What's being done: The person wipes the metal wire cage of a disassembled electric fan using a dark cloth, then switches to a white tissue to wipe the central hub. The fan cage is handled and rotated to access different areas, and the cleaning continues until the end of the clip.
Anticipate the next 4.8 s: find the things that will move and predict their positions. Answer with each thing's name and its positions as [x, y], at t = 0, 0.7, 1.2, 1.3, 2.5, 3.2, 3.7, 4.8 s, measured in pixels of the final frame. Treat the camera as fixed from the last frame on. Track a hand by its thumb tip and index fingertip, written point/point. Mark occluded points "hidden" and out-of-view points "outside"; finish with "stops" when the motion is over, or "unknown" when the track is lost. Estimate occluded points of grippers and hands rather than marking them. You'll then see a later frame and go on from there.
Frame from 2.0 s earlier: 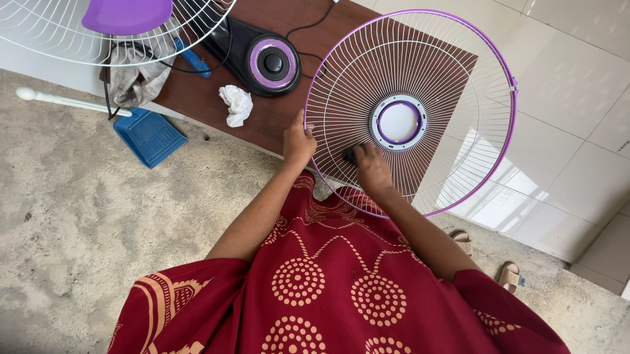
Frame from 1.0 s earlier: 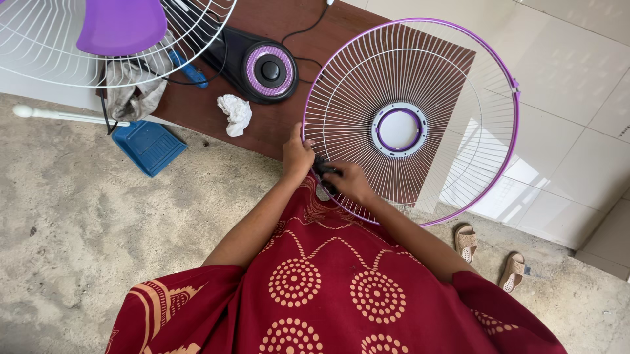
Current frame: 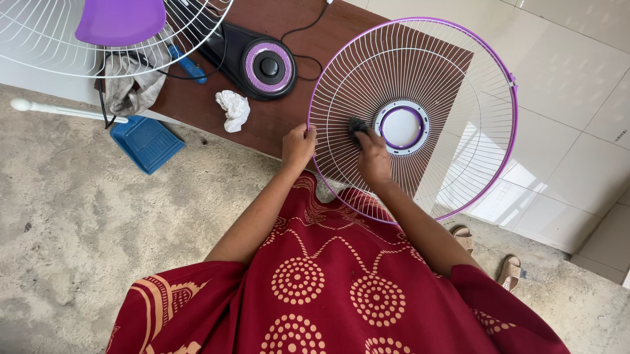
purple-rimmed wire fan cage: [407, 125] [403, 124] [405, 122] [404, 121] [410, 128] [404, 124] [403, 130] [403, 139]
dark cloth: [357, 129] [358, 131] [371, 114] [369, 117] [359, 135] [352, 128] [355, 143] [368, 123]
left hand: [313, 128]/[316, 131] [308, 136]/[308, 124] [313, 147]/[311, 133] [312, 147]/[310, 132] [320, 160]/[316, 148] [311, 100]/[311, 87] [308, 112]/[308, 100] [312, 114]/[315, 99]
right hand: [366, 147]/[357, 132] [372, 152]/[358, 134] [379, 139]/[366, 121] [381, 142]/[369, 128] [370, 153]/[374, 149] [375, 141]/[361, 122] [377, 156]/[371, 150] [379, 142]/[375, 132]

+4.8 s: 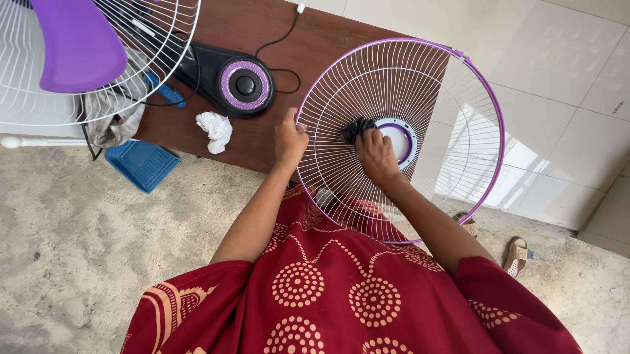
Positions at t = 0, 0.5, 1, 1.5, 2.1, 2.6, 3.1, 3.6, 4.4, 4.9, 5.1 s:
purple-rimmed wire fan cage: [395, 143] [395, 123] [388, 119] [390, 116] [396, 120] [397, 124] [391, 111] [389, 106] [394, 109] stops
dark cloth: [357, 130] [379, 124] [343, 152] [333, 152] [359, 136] [323, 175] [318, 160] [346, 110] [338, 98] [307, 129] [350, 102]
left hand: [299, 127]/[301, 112] [297, 116]/[297, 99] [291, 124]/[289, 108] [294, 123]/[291, 107] [296, 119]/[294, 104] [296, 122]/[296, 110] [291, 120]/[290, 106] [294, 113]/[282, 98] [297, 92]/[297, 79] [295, 96]/[297, 83] [296, 97]/[298, 84]
right hand: [371, 148]/[366, 138] [394, 138]/[387, 125] [354, 170]/[347, 157] [351, 173]/[338, 162] [374, 159]/[359, 141] [336, 180]/[328, 172] [336, 174]/[321, 162] [357, 128]/[346, 113] [348, 118]/[343, 91] [310, 147]/[306, 130] [354, 121]/[354, 104]

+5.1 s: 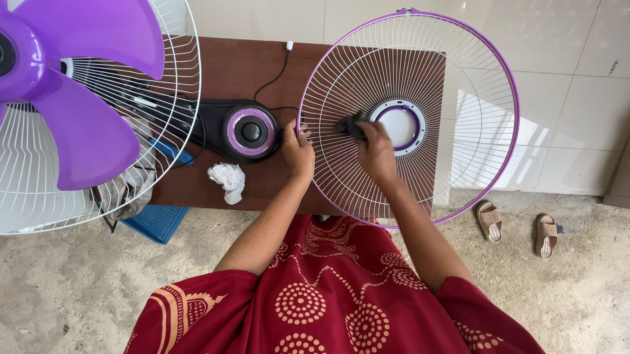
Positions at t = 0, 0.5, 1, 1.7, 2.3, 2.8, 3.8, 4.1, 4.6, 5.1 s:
purple-rimmed wire fan cage: [402, 125] [401, 125] [402, 125] [394, 117] [392, 113] [394, 116] [391, 118] [393, 118] [390, 109] [385, 105]
dark cloth: [353, 126] [316, 144] [340, 133] [352, 162] [328, 169] [355, 130] [312, 147] [320, 174] [355, 147] [358, 155]
left hand: [301, 130]/[300, 118] [301, 131]/[301, 120] [303, 130]/[301, 118] [298, 110]/[300, 100] [293, 121]/[293, 105] [295, 121]/[294, 106] [293, 125]/[292, 110] [295, 125]/[294, 111] [297, 133]/[286, 117] [290, 118]/[283, 106]
right hand: [361, 142]/[358, 126] [320, 165]/[315, 151] [351, 152]/[343, 136] [372, 169]/[359, 162] [350, 183]/[337, 163] [368, 148]/[362, 131] [322, 166]/[314, 147] [325, 180]/[319, 167] [371, 155]/[361, 148] [375, 163]/[367, 148]

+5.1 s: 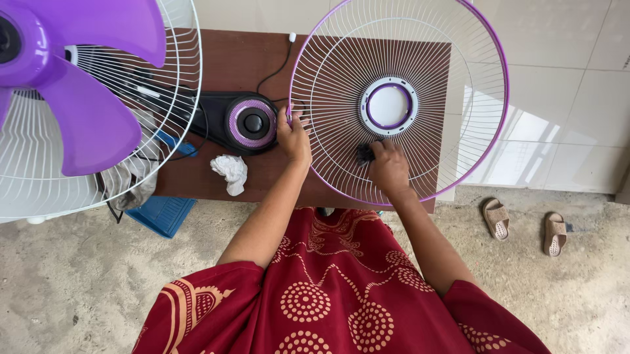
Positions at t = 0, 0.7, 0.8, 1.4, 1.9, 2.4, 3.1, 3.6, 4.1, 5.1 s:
purple-rimmed wire fan cage: [393, 102] [395, 113] [394, 113] [400, 109] [397, 91] [395, 83] [405, 93] [405, 98] [401, 74] [398, 72]
dark cloth: [365, 152] [363, 152] [350, 166] [335, 140] [364, 109] [361, 93] [356, 100] [332, 146] [362, 88] [362, 135]
left hand: [297, 115]/[291, 103] [294, 119]/[290, 104] [296, 120]/[292, 104] [301, 120]/[296, 105] [307, 123]/[301, 112] [305, 110]/[302, 107] [311, 118]/[308, 111] stops
right hand: [382, 160]/[374, 146] [377, 166]/[363, 149] [368, 176]/[354, 162] [348, 153]/[336, 138] [375, 127]/[365, 109] [372, 110]/[363, 93] [367, 113]/[357, 100] [335, 153]/[329, 144] [376, 107]/[363, 98] [382, 139]/[368, 132]

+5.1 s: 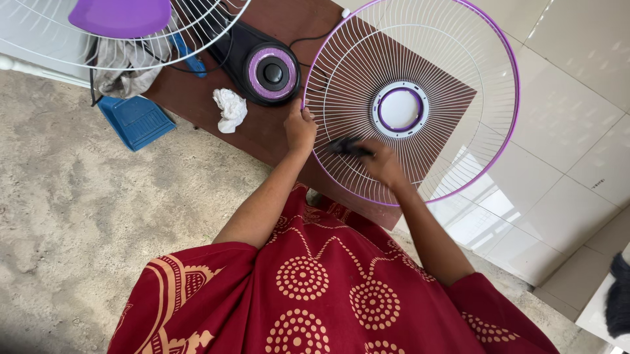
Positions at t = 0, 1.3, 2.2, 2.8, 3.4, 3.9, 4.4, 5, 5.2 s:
dark cloth: [348, 147] [379, 134] [368, 116] [371, 120] [360, 142] [378, 124] [339, 156] [355, 129] [370, 116]
left hand: [306, 109]/[303, 99] [305, 106]/[304, 97] [313, 118]/[315, 114] [313, 126]/[315, 121] [324, 110]/[307, 91] [315, 121]/[314, 108] [308, 132]/[307, 111] [305, 132]/[300, 112] [305, 133]/[302, 112]
right hand: [364, 159]/[354, 147] [387, 148]/[381, 135] [374, 137]/[364, 121] [375, 138]/[367, 122] [368, 156]/[362, 144] [386, 138]/[380, 121] [354, 165]/[348, 149] [368, 149]/[360, 134] [383, 137]/[373, 123]

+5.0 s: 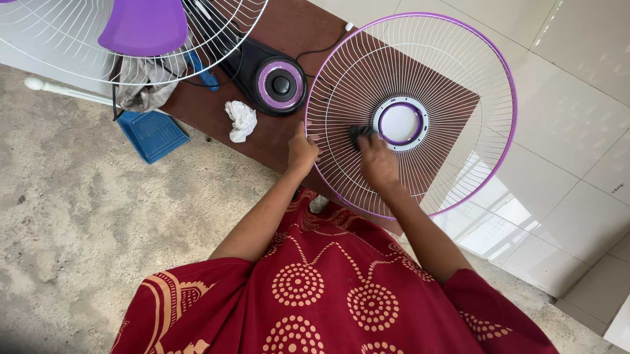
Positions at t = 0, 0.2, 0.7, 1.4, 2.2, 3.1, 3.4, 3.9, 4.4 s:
purple-rimmed wire fan cage: [405, 120] [406, 119] [407, 121] [404, 125] [405, 115] [403, 110] [398, 114] [399, 107] [416, 127]
dark cloth: [359, 136] [374, 123] [369, 121] [360, 125] [352, 133] [336, 141] [345, 136] [335, 147] [376, 111]
left hand: [309, 140]/[305, 120] [310, 141]/[306, 120] [311, 140]/[308, 120] [311, 151]/[306, 133] [316, 140]/[314, 134] [313, 137]/[316, 145] [306, 124]/[303, 117] [307, 137]/[305, 129] [325, 158]/[322, 156]
right hand: [372, 156]/[364, 141] [387, 143]/[377, 130] [376, 140]/[368, 124] [369, 145]/[363, 117] [359, 148]/[357, 133] [347, 160]/[342, 144] [359, 142]/[353, 128] [348, 166]/[333, 150] [372, 131]/[369, 117]

